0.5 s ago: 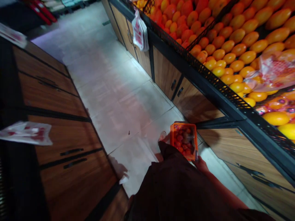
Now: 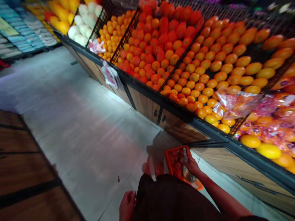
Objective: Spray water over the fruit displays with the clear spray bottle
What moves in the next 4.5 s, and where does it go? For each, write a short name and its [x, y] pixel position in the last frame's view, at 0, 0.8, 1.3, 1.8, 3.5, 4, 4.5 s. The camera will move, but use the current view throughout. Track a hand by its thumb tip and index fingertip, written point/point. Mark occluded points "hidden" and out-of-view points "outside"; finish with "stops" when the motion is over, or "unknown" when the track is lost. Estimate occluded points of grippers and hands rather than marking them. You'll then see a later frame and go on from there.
clear spray bottle: [187, 168] [157, 111] [187, 95] [209, 71] [232, 59] [201, 56] [198, 37]
left hand: [136, 187]/[135, 191] [159, 119]/[162, 111] [191, 87]/[188, 81] [218, 58]/[215, 64] [251, 45]/[241, 56] [209, 45]/[203, 57] [205, 19]/[198, 33]
right hand: [181, 158]/[182, 154] [153, 113]/[161, 103] [183, 99]/[188, 96] [205, 69]/[208, 73] unknown

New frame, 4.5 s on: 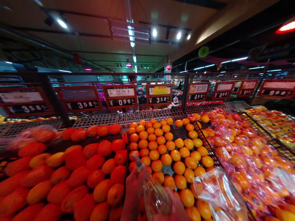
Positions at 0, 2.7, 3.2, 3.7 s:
clear spray bottle: [154, 194] outside outside outside
left hand: [147, 167]/[146, 173] outside outside [143, 211]/[143, 210]
right hand: [151, 220]/[153, 196] outside unknown

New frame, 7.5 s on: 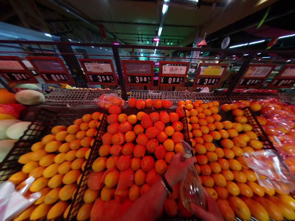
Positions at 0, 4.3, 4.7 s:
clear spray bottle: [191, 183] [127, 145] [116, 150]
left hand: [194, 159]/[191, 162] [130, 126]/[132, 130] [119, 131]/[124, 135]

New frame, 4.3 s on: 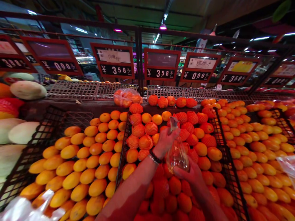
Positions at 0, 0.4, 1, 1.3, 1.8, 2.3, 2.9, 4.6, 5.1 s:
clear spray bottle: [177, 152] [163, 158] outside outside outside outside [130, 175] outside outside
left hand: [180, 129]/[177, 134] [164, 134]/[164, 139] [169, 194]/[167, 199] outside outside outside [134, 148]/[136, 149] outside outside

